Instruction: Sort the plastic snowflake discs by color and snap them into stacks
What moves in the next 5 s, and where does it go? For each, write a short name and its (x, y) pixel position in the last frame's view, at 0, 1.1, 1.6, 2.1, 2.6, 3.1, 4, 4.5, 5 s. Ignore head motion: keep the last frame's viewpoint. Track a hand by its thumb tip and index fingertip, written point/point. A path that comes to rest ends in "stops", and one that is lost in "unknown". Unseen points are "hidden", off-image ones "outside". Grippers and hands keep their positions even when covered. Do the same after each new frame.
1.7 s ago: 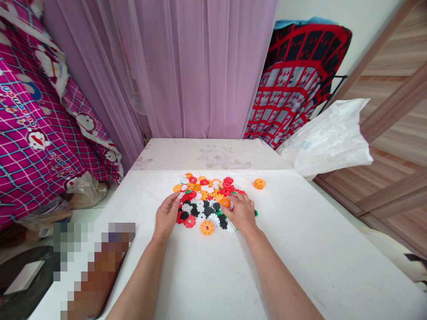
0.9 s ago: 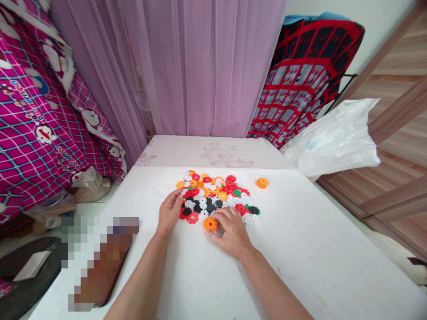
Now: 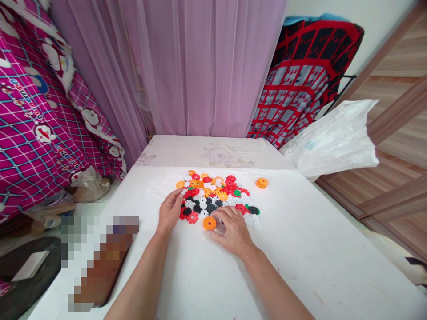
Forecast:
orange snowflake disc: (223, 196) (223, 198) (210, 223) (209, 222) hidden hidden hidden hidden hidden
orange snowflake disc: hidden hidden hidden hidden hidden hidden (217, 184) (221, 196) (212, 221)
right hand: (210, 228)/(212, 216) (222, 202)/(224, 191) (212, 228)/(209, 213) (211, 227)/(208, 210) (214, 208)/(212, 204) (214, 198)/(210, 196) (216, 188)/(218, 184) (222, 201)/(225, 186) (215, 228)/(212, 204)

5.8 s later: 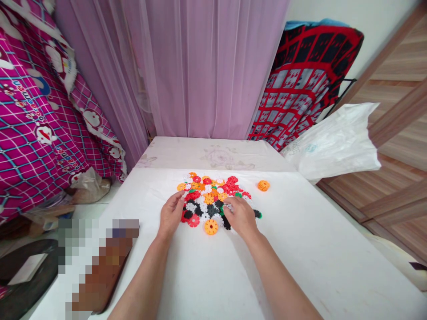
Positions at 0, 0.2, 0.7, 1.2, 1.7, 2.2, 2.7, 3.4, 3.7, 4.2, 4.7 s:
orange snowflake disc: (223, 196) (223, 196) (224, 197) (213, 225) (212, 225) hidden hidden hidden hidden hidden hidden
orange snowflake disc: (209, 199) (209, 199) (209, 199) (209, 199) (209, 199) (209, 198) (208, 196) (207, 201) (210, 201) (214, 225) (212, 225)
right hand: (227, 207)/(223, 203) (223, 200)/(224, 195) (224, 202)/(225, 193) (217, 231)/(213, 220) (215, 230)/(212, 220) (209, 203)/(210, 197) (208, 201)/(210, 195) (207, 207)/(205, 199) (211, 207)/(210, 198) (216, 232)/(212, 224) (213, 231)/(212, 223)

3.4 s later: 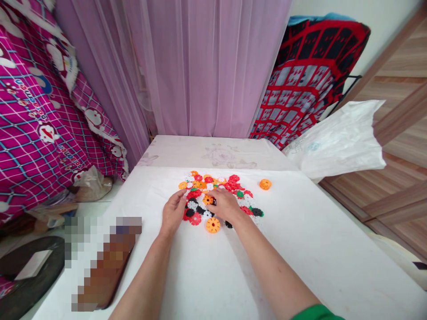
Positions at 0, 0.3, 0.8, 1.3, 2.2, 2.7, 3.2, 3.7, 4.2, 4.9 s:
stack of orange snowflake discs: (213, 226) (213, 226) (213, 226) (213, 226) (213, 226) (213, 226) (214, 224) (217, 221) (265, 200) (271, 192)
orange snowflake disc: (209, 200) (212, 199) (216, 223) (214, 223) hidden hidden hidden hidden hidden hidden
orange snowflake disc: hidden hidden (207, 194) (207, 194) (208, 194) (213, 224) hidden hidden hidden hidden
right hand: (209, 205)/(206, 197) (213, 206)/(211, 196) (218, 230)/(213, 222) (214, 230)/(213, 221) (206, 199)/(207, 194) (217, 219)/(215, 204) (211, 232)/(209, 206) (215, 227)/(214, 204) (261, 203)/(266, 188) (266, 195)/(272, 182)

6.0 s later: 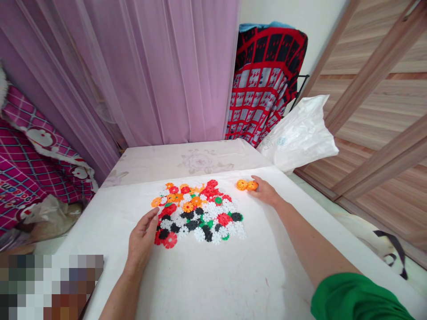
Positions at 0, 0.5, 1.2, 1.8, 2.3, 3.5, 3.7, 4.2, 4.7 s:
left hand: (157, 216)/(158, 210) (157, 216)/(158, 210) (157, 216)/(158, 210) (157, 216)/(158, 210) (158, 217)/(158, 210) (145, 218)/(143, 207) (144, 218)/(140, 208) (152, 217)/(153, 206) (161, 214)/(165, 205)
right hand: (249, 191)/(250, 178) (260, 197)/(254, 195) (259, 195)/(252, 191) (249, 190)/(251, 174) (248, 189)/(250, 175) (167, 197)/(167, 184) (157, 201)/(158, 192) (195, 219)/(189, 214) (216, 216)/(211, 212)

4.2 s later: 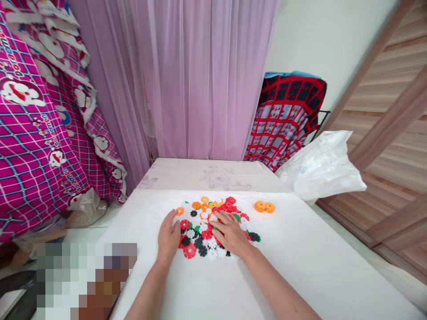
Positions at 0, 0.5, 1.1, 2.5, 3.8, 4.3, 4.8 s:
orange snowflake disc: hidden hidden (216, 217) (215, 213) (210, 249) stops
orange snowflake disc: hidden hidden hidden hidden (214, 213) (216, 212) (212, 248)
left hand: (176, 220)/(177, 210) (184, 219)/(186, 212) (207, 238)/(201, 221) (209, 238)/(203, 221) (165, 217)/(167, 209) (166, 218)/(167, 210) unknown
right hand: (214, 230)/(208, 224) (235, 231)/(229, 226) (228, 231)/(229, 222) (214, 217)/(216, 210) (221, 231)/(218, 229) (216, 216)/(214, 209) (213, 257)/(209, 243)

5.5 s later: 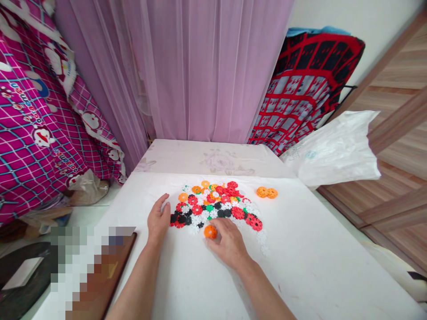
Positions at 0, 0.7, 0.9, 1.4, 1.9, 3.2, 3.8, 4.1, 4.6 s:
orange snowflake disc: hidden (235, 201) (234, 201) (233, 199) (218, 221) (210, 231) stops
right hand: (212, 234)/(209, 224) (237, 206)/(232, 198) (235, 204)/(233, 197) (232, 205)/(234, 203) (222, 224)/(219, 217) (214, 212)/(211, 205) (224, 201)/(221, 203) (229, 201)/(228, 202) (221, 203)/(223, 201)

